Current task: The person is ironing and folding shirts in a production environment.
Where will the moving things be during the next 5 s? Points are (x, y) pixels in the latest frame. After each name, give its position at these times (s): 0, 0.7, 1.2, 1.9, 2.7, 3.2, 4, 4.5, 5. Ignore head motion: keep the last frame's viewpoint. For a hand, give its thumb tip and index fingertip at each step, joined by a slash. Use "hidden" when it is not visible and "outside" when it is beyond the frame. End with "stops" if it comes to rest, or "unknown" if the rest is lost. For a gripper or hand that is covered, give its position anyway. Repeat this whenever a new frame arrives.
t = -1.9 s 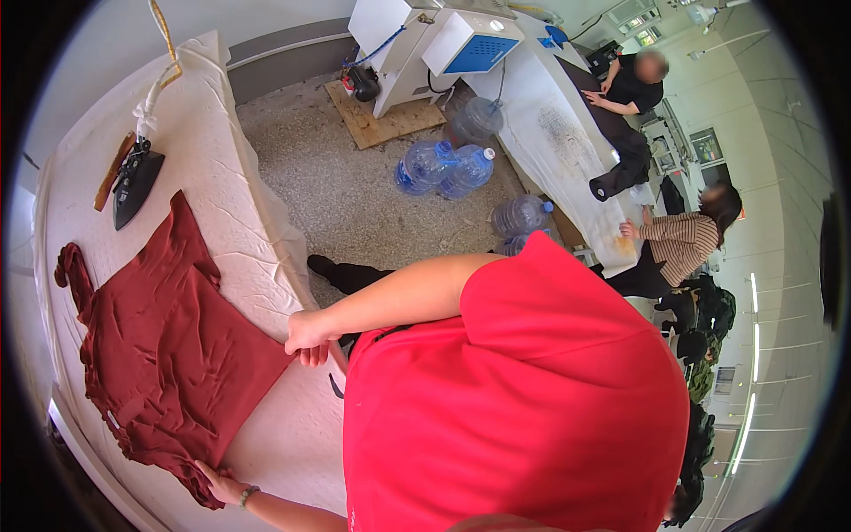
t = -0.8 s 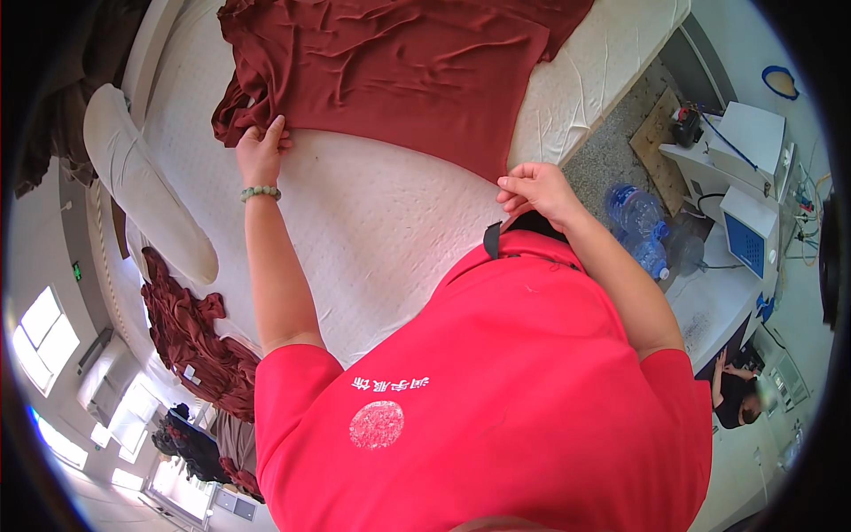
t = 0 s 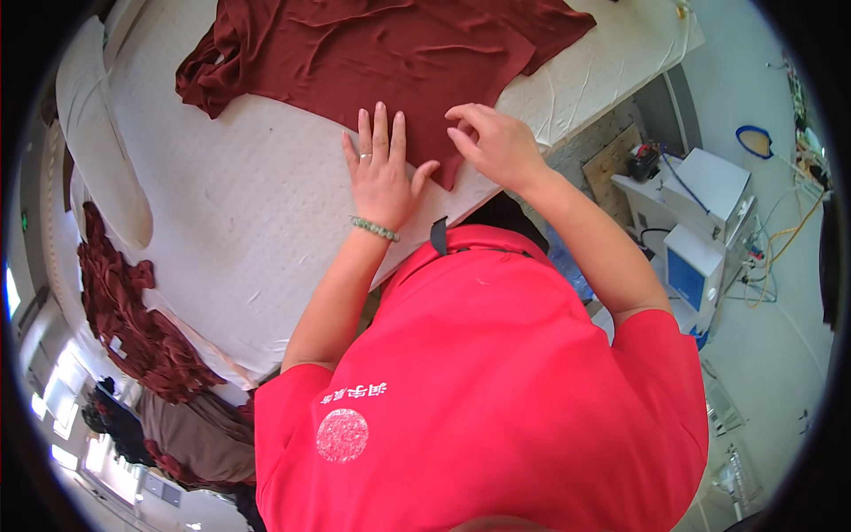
dark red V-neck blouse: (386, 53) (412, 51) (412, 51) (428, 13) (419, 60) (446, 64) (400, 19) (404, 20) (415, 14)
black steam iron with wooden handle: hidden outside (489, 56) (305, 105) (487, 138) (500, 127) (446, 127) outside outside
left hand: (430, 163)/(401, 119) (445, 189)/(421, 163) (262, 115)/(249, 120) (251, 84)/(245, 91) (441, 196)/(431, 193) (438, 188)/(431, 200) (437, 219)/(440, 238) (391, 160)/(374, 178) (349, 174)/(353, 179)
right hand: (457, 130)/(460, 121) outside (515, 68)/(517, 42) (301, 109)/(328, 74) (521, 154)/(509, 104) (519, 145)/(512, 108) (479, 117)/(456, 80) outside (588, 7)/(589, 13)

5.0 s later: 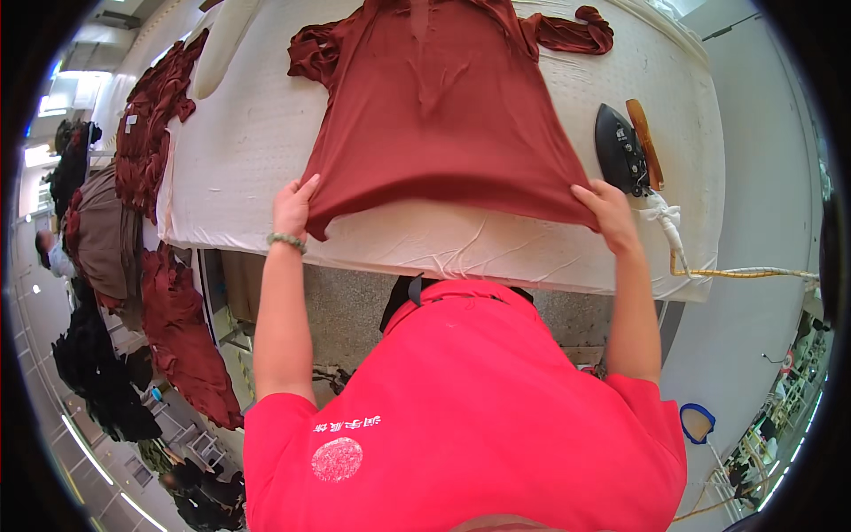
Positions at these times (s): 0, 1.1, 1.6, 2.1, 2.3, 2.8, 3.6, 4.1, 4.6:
dark red V-neck blouse: (436, 113) (390, 190) (402, 151) (442, 163) (439, 148) (455, 154) (287, 373) (295, 481) (287, 467)
black steam iron with wooden handle: (625, 150) (424, 157) (409, 205) (617, 178) (636, 188) (652, 180) hidden hidden hidden
left hand: (314, 176)/(317, 183) (305, 232)/(315, 233) (307, 239)/(315, 240) (322, 270)/(324, 270) (330, 178)/(330, 158) (375, 107)/(373, 102) (262, 426)/(259, 429) (323, 490)/(323, 493) (314, 481)/(315, 484)
right hand: (579, 193)/(580, 200) (444, 161)/(454, 136) (436, 200)/(439, 175) (631, 170)/(642, 172) (646, 178)/(656, 173) (576, 106)/(575, 73) (250, 156)/(247, 142) (191, 378)/(187, 371) (202, 373)/(199, 367)

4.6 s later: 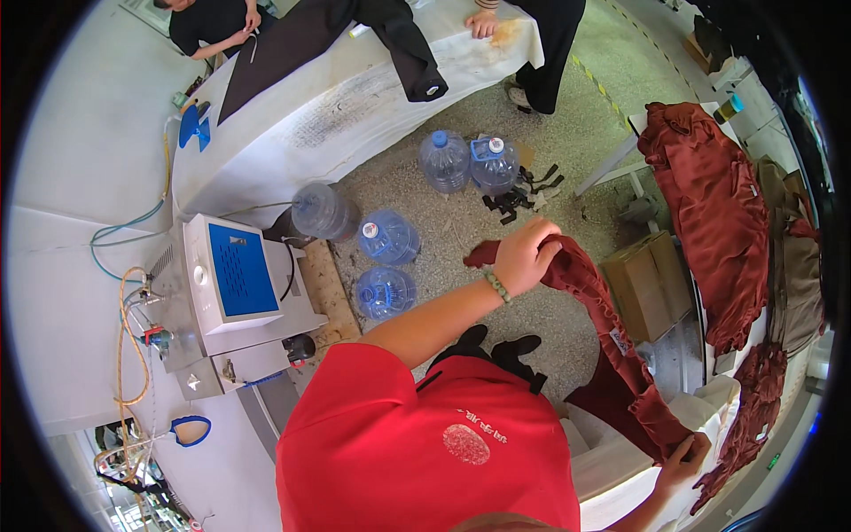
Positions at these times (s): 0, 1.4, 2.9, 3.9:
dark red V-neck blouse: (618, 352) (605, 208) (694, 328) (741, 381)
black trousers: (339, 24) outside outside outside
left hand: (558, 245)/(555, 236) (431, 67)/(426, 72) (613, 319)/(617, 303) (654, 316)/(647, 305)
right hand: (694, 437)/(696, 433) (694, 300)/(691, 304) (769, 365)/(767, 368) (784, 400)/(786, 396)

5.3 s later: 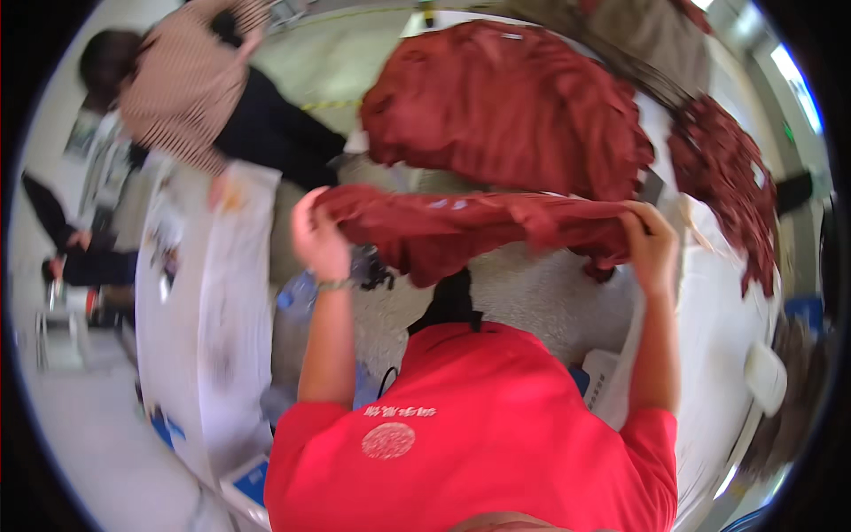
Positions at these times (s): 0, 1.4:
dark red V-neck blouse: (472, 226) (504, 88)
left hand: (319, 203)/(323, 187) (475, 75)/(477, 54)
right hand: (630, 215)/(626, 208) (539, 148)/(545, 126)

